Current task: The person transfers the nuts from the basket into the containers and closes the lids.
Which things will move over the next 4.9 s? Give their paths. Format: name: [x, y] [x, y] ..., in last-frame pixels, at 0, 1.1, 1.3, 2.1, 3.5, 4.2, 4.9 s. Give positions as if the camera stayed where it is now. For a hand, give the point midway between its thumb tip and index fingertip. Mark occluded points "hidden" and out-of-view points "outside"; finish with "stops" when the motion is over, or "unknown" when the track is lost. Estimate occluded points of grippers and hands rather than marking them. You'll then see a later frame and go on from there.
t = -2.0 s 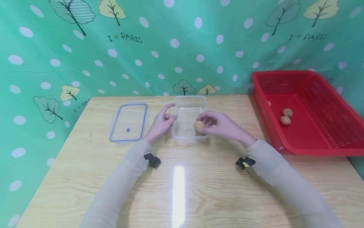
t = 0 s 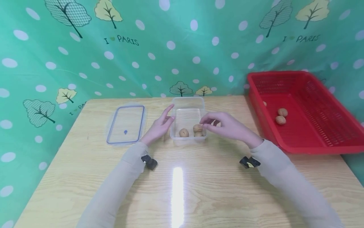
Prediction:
right hand: [200, 126] [230, 118] [240, 112] [272, 103] [279, 116] [279, 116] [272, 125]

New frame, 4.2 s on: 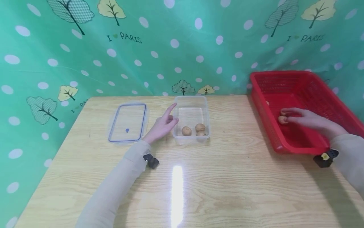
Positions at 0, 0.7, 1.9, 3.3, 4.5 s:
walnut: [283, 120] [282, 122] [280, 117] [275, 109] [245, 112]
right hand: [282, 116] [276, 125] [280, 117] [278, 108] [246, 111]

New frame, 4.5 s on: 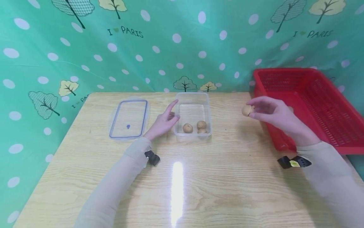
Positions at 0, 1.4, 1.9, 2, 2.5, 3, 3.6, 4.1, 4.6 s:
walnut: [247, 110] [214, 120] [202, 120] [200, 121] [195, 125] [193, 132] stops
right hand: [249, 109] [213, 120] [201, 121] [199, 121] [193, 126] [193, 128] [198, 120] [212, 111] [226, 105]

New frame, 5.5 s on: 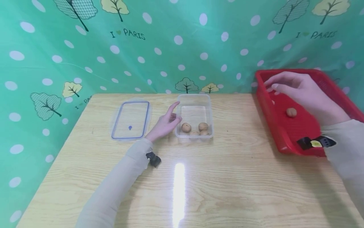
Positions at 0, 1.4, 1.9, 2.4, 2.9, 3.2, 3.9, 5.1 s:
walnut: [291, 112] [291, 112] [291, 112] [289, 113] [287, 113] [287, 114] [285, 100] [276, 84]
right hand: [269, 87] [293, 96] [295, 103] unknown

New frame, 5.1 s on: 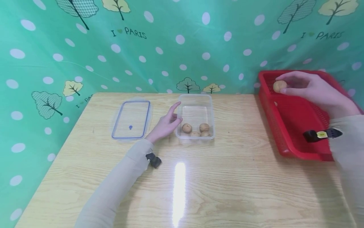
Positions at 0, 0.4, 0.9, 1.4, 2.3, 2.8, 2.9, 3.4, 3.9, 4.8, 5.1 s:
walnut: [280, 86] [272, 85] [258, 86] [240, 94] [216, 114] [205, 117] [202, 119] [195, 123] [195, 128] stops
right hand: [280, 84] [271, 84] [258, 85] [239, 93] [214, 112] [202, 117] [199, 119] [191, 124] [190, 126] [201, 116] [206, 115]

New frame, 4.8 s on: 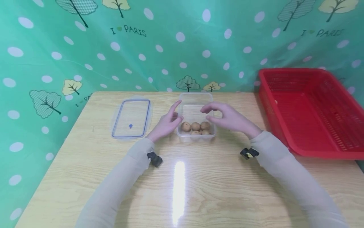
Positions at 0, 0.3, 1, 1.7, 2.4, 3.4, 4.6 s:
right hand: [202, 114] [207, 113] [226, 101] [243, 97] [262, 89] [276, 95] unknown

